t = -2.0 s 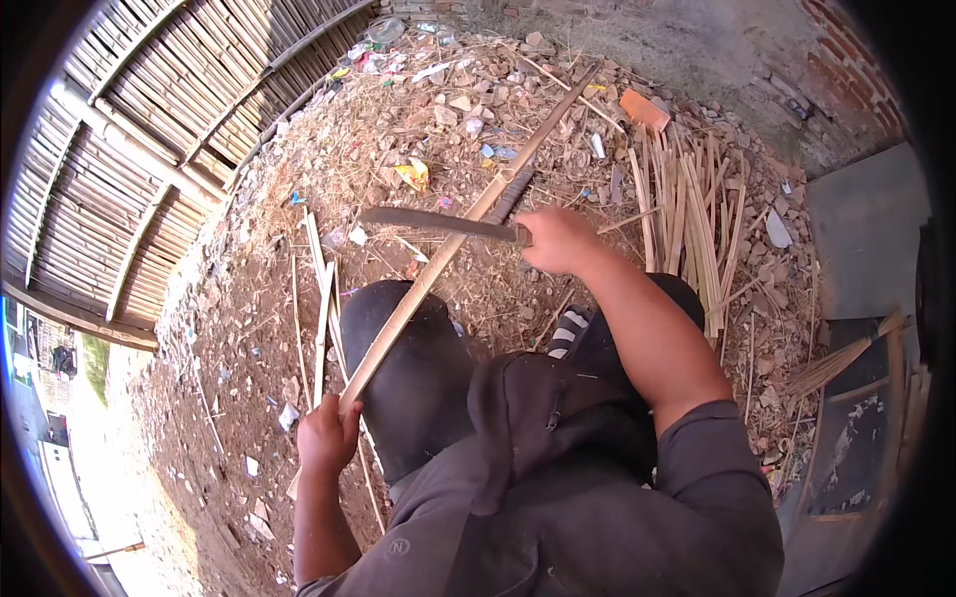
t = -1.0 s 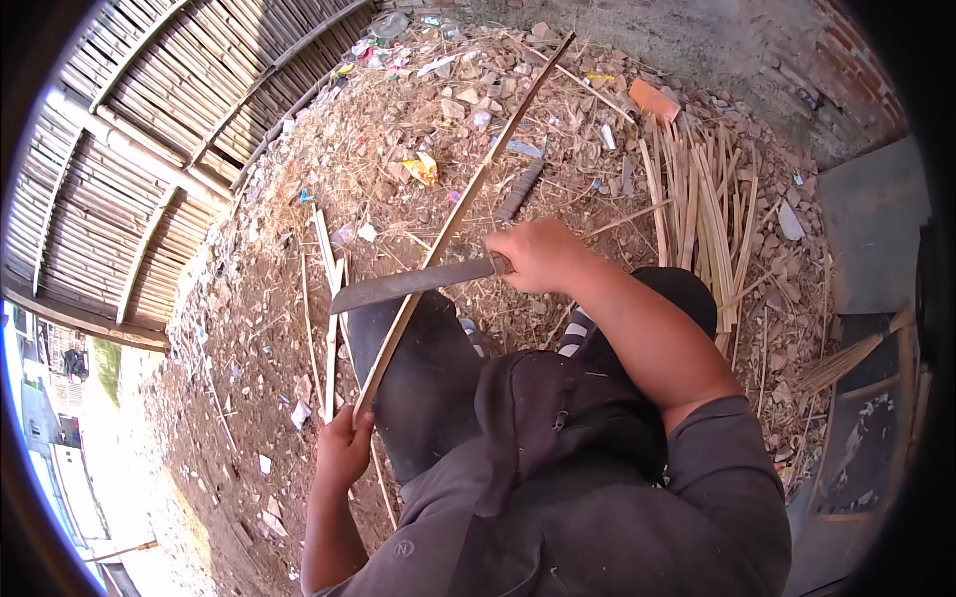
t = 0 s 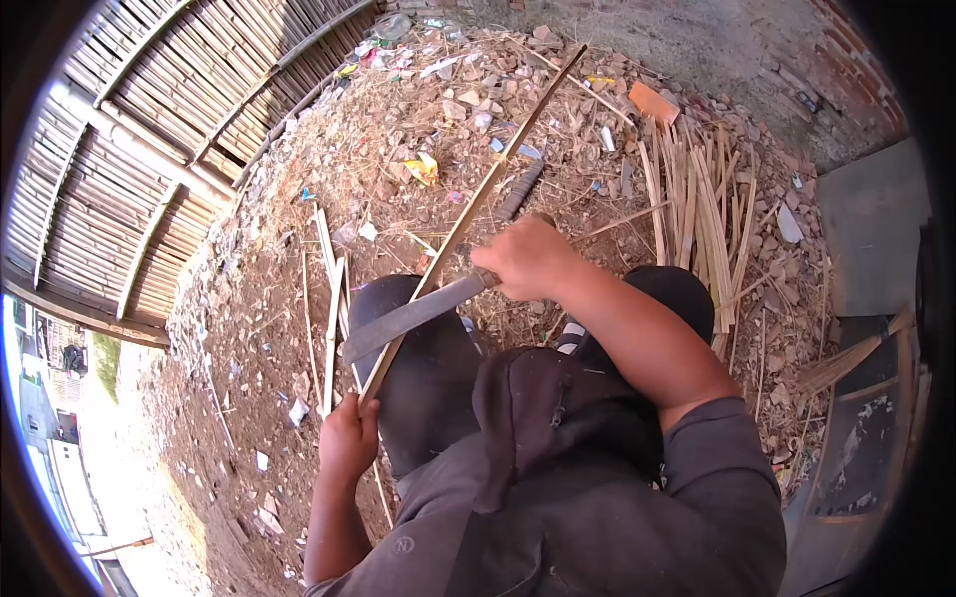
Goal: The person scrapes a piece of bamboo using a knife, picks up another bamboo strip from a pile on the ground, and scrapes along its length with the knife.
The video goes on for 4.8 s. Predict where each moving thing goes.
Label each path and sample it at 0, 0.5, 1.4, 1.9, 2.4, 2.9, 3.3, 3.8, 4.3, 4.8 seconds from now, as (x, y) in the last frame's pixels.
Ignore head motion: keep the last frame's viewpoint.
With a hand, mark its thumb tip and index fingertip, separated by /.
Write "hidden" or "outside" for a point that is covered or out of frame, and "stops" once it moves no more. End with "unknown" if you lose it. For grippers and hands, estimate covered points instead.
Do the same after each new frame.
long machete-style knife: (418, 312) (423, 282) (465, 185) (472, 180) (465, 176) (460, 164) (444, 178) (462, 174) (428, 248) (468, 169)
left hand: (373, 402)/(359, 412) (374, 397)/(361, 409) (363, 401)/(349, 412) (357, 407)/(343, 419) (356, 414)/(345, 422) (359, 410)/(349, 419) (359, 408)/(351, 417) (353, 407)/(340, 423) (357, 405)/(345, 418) (362, 401)/(346, 408)
right hand: (505, 267)/(501, 258) (512, 273)/(508, 259) (541, 229)/(535, 215) (543, 220)/(540, 208) (534, 233)/(535, 223) (531, 222)/(532, 198) (514, 233)/(511, 210) (539, 213)/(535, 196) (516, 257)/(511, 238) (539, 214)/(536, 198)

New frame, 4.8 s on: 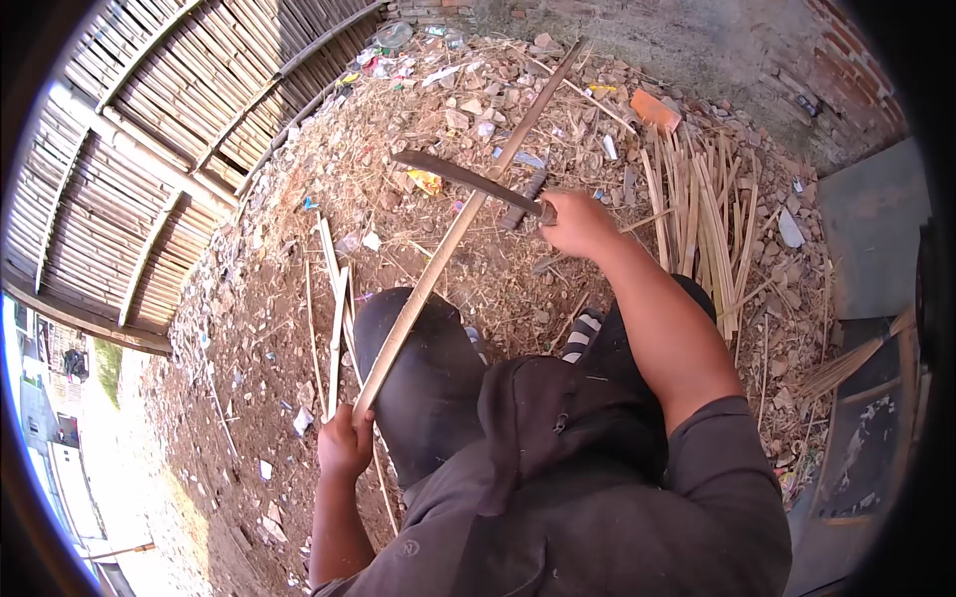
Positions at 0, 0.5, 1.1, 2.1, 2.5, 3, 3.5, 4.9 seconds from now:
long bamboo strip: (456, 231) (440, 237) (445, 218) (483, 226) (478, 228) (470, 232) (473, 231) (468, 238)
long machete-style knife: (475, 181) (452, 221) (457, 194) (503, 176) (504, 186) (488, 182) (441, 290) (492, 167)
right hand: (546, 226)/(542, 210) (535, 244)/(533, 232) (533, 244)/(533, 222) (571, 216)/(577, 202) (583, 214)/(590, 199) (573, 211)/(570, 202) (533, 273)/(530, 261) (557, 236)/(552, 225)

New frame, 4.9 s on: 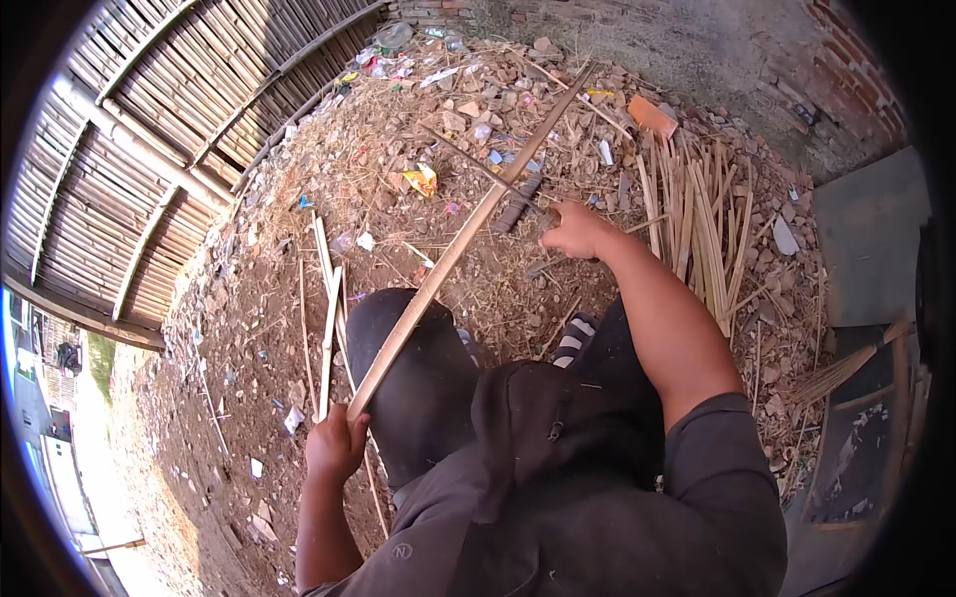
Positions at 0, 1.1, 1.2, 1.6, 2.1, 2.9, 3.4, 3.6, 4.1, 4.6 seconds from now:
long bamboo strip: (462, 240) (451, 241) (457, 236) (459, 224) (456, 230) (448, 224) (436, 238) (441, 234) (450, 245) (453, 248)
long machete-style knife: (487, 170) (453, 215) (473, 191) (411, 284) (466, 189) (470, 175) (454, 199) (425, 252) (482, 182) (476, 201)
left hand: (365, 417)/(344, 421) (362, 430)/(343, 431) (358, 423)/(337, 425) (367, 421)/(348, 423) (364, 426)/(343, 430) (360, 428)/(338, 433) (348, 425)/(329, 424) (356, 423)/(337, 431) (355, 427)/(334, 435) (354, 431)/(332, 439)
right hand: (549, 240)/(545, 228) (536, 247)/(532, 237) (554, 219)/(550, 207) (506, 279)/(502, 270) (546, 234)/(539, 211) (549, 229)/(546, 204) (543, 230)/(537, 210) (518, 262)/(510, 248) (539, 237)/(533, 218) (554, 225)/(548, 217)

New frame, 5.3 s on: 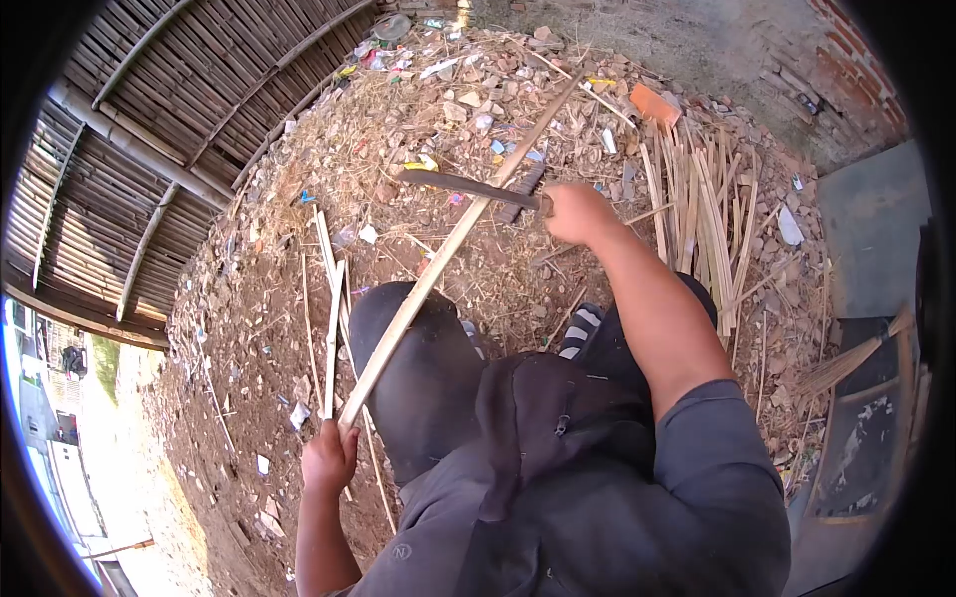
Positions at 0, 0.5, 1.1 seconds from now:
long bamboo strip: (453, 242) (456, 221) (450, 223)
long machete-style knife: (472, 187) (415, 267) (432, 251)
right hand: (548, 228)/(546, 219) (509, 274)/(500, 258) (528, 260)/(519, 246)

